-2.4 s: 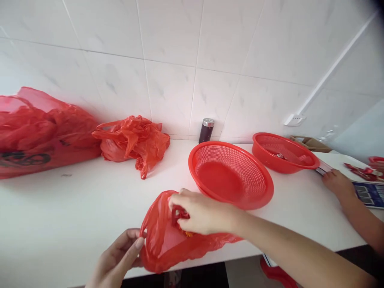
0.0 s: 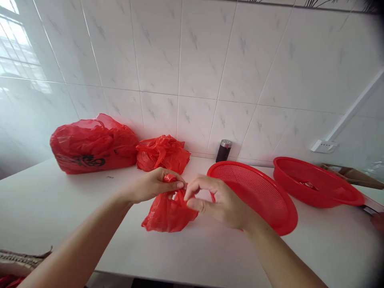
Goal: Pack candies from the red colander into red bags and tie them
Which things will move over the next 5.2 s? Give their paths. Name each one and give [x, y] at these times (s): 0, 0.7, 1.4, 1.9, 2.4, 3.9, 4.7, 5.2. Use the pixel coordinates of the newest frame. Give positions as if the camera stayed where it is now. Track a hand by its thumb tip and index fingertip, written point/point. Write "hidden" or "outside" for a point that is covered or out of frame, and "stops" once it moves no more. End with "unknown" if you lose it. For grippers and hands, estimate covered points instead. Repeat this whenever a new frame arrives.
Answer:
small red plastic bag: [170, 213] [179, 224] [181, 233] [183, 227] [184, 232] [188, 244] [187, 227] [189, 224]
left hand: [185, 185]/[183, 196] [158, 202]/[163, 211] [169, 202]/[171, 208] [170, 200]/[170, 201] [169, 201]/[167, 213] [180, 225]/[186, 211] [173, 206]/[176, 214] [176, 210]/[179, 213]
right hand: [189, 196]/[185, 199] [198, 204]/[204, 214] [195, 220]/[199, 225] [200, 210]/[203, 214] [205, 215]/[208, 218] [191, 230]/[195, 225] [218, 201]/[218, 203] [200, 209]/[201, 216]

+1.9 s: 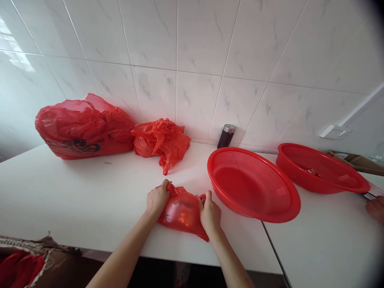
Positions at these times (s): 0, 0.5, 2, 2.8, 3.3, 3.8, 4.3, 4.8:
small red plastic bag: [182, 212] [184, 217] [187, 228] [186, 213] [188, 210] [186, 216] [188, 218] outside
left hand: [169, 186]/[169, 187] [167, 189]/[166, 200] [179, 211]/[186, 198] [172, 193]/[175, 201] [175, 197]/[178, 199] unknown
right hand: [200, 197]/[202, 201] [205, 202]/[207, 205] [190, 216]/[194, 211] [218, 188]/[218, 190] [200, 196]/[201, 202] [211, 183]/[218, 197] [216, 180]/[220, 186] [192, 205]/[198, 203]

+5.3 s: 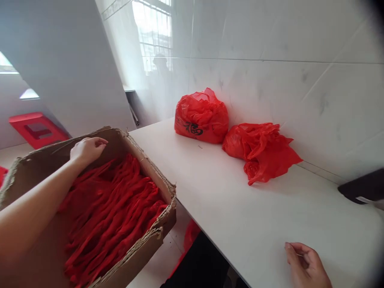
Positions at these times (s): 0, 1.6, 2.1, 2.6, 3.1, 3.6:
small red plastic bag: hidden [284, 189] [317, 211] outside outside outside
left hand: [104, 148]/[104, 147] [288, 170]/[288, 163] [286, 203]/[300, 198] outside [304, 217]/[289, 200] outside

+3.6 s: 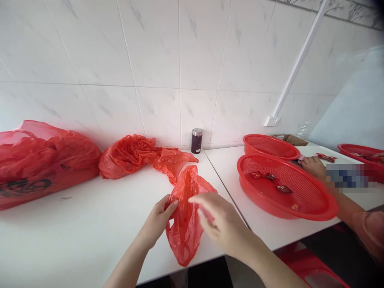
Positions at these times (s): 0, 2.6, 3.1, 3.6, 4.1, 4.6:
small red plastic bag: [186, 216] [202, 223] [189, 214] [194, 210] [175, 217] [168, 208]
handful of red wrapped candies: [273, 182] [213, 196] [189, 206] [189, 206] [189, 206] hidden
left hand: [179, 200]/[180, 207] [174, 203]/[178, 200] [160, 210]/[162, 206] [162, 212]/[163, 217] [138, 213]/[140, 224] [118, 178]/[125, 173]
right hand: [206, 208]/[192, 198] [213, 202]/[207, 191] [206, 199]/[197, 188] unknown

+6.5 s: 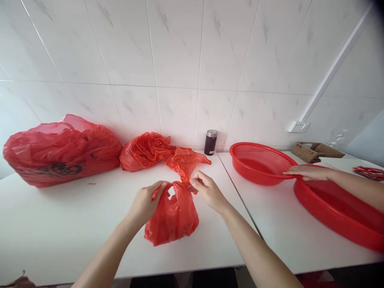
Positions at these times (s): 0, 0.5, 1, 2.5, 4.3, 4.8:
small red plastic bag: [172, 216] [173, 203] [179, 207] [179, 209] hidden hidden
left hand: [165, 186]/[170, 190] [154, 197]/[158, 200] [160, 190]/[162, 197] [155, 194]/[158, 206] unknown
right hand: [191, 178]/[197, 185] [190, 184]/[193, 186] [195, 196]/[203, 196] [206, 181]/[208, 192] unknown

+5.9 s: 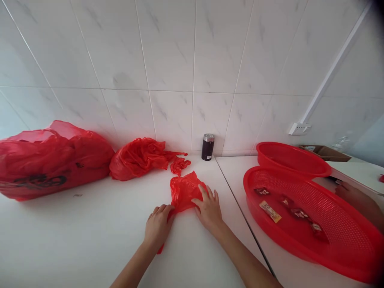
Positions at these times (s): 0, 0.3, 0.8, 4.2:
small red plastic bag: [185, 193] [178, 193] [183, 212] [192, 237]
handful of assorted wrapped candies: [287, 210] [287, 210] [287, 210] [195, 233]
left hand: [172, 215]/[175, 212] [150, 204]/[154, 201] [154, 217]/[159, 210] [141, 234]/[137, 240]
right hand: [199, 205]/[193, 202] [203, 196]/[197, 190] [227, 213]/[209, 190] [256, 217]/[242, 200]

